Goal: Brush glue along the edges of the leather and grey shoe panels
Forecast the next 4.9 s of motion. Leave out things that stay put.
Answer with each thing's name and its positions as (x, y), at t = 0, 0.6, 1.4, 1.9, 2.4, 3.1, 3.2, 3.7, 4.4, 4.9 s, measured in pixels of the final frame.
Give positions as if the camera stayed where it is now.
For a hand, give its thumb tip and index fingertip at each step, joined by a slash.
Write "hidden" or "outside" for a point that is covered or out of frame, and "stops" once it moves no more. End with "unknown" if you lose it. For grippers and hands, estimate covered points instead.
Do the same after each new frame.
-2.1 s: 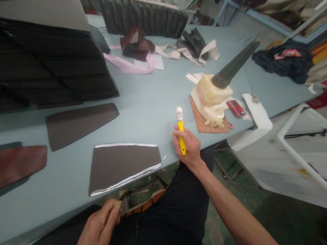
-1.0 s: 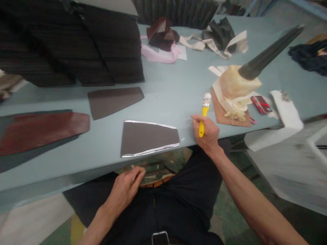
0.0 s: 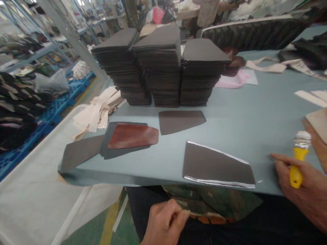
yellow-handled glue brush: (299, 160) (300, 158) (298, 157) outside outside (274, 158) (262, 156) (261, 172) outside (302, 195)
red-brown leather panel with dark grey back: (133, 136) (132, 136) (124, 131) (111, 114) (146, 136) (257, 217) (254, 211) (267, 236) (233, 183) (234, 207)
left hand: (183, 210)/(183, 218) (148, 146)/(144, 131) (136, 127)/(136, 124) (97, 103)/(101, 107) (140, 124)/(142, 133) (289, 227)/(270, 234) (292, 222)/(267, 232) outside (242, 185)/(230, 194) (256, 200)/(240, 215)

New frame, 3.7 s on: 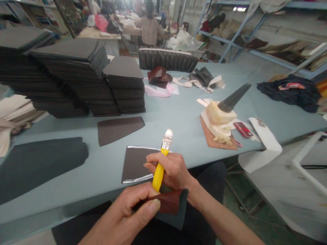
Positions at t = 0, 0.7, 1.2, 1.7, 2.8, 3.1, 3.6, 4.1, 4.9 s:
yellow-handled glue brush: (162, 160) (181, 156) (168, 169) (181, 160) (199, 144) (200, 149) (213, 155) (206, 159) (194, 178)
red-brown leather panel with dark grey back: (168, 206) (151, 177) (146, 199) (154, 198) (162, 176) (165, 178) (174, 174) (167, 180) (152, 191)
left hand: (164, 201)/(163, 217) (142, 175)/(144, 185) (148, 183)/(149, 199) (156, 195)/(162, 194) (144, 194)/(151, 175) (151, 188)/(154, 180) (152, 180)/(151, 184) (156, 187)/(160, 183) (137, 190)/(136, 190)
right hand: (146, 161)/(147, 161) (160, 167)/(170, 161) (156, 180)/(156, 186) (164, 166)/(174, 160) (186, 141)/(193, 143) (186, 146)/(194, 149) (194, 149)/(202, 154) (188, 153)/(195, 158) (182, 172)/(187, 176)

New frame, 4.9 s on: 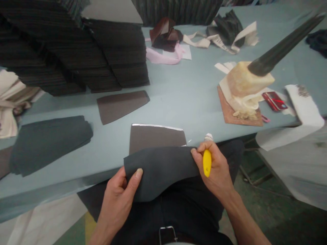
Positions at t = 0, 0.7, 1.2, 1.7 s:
yellow-handled glue brush: (207, 157) (205, 149) (219, 165) (214, 171)
red-brown leather panel with dark grey back: (160, 170) (155, 159) (167, 184) (159, 181)
left hand: (144, 169)/(143, 167) (136, 164)/(133, 163) unknown
right hand: (193, 151)/(200, 154) (189, 142)/(196, 146) (198, 160)/(207, 165) (195, 162)/(203, 168)

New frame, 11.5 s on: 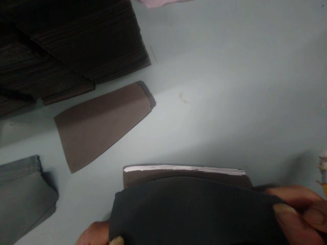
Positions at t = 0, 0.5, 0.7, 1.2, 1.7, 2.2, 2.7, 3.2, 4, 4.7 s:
yellow-handled glue brush: hidden hidden hidden outside outside outside outside outside outside (319, 200)
red-brown leather panel with dark grey back: hidden hidden hidden (193, 216) (190, 216) (192, 211) (193, 211) (194, 206) (190, 210) (184, 209)

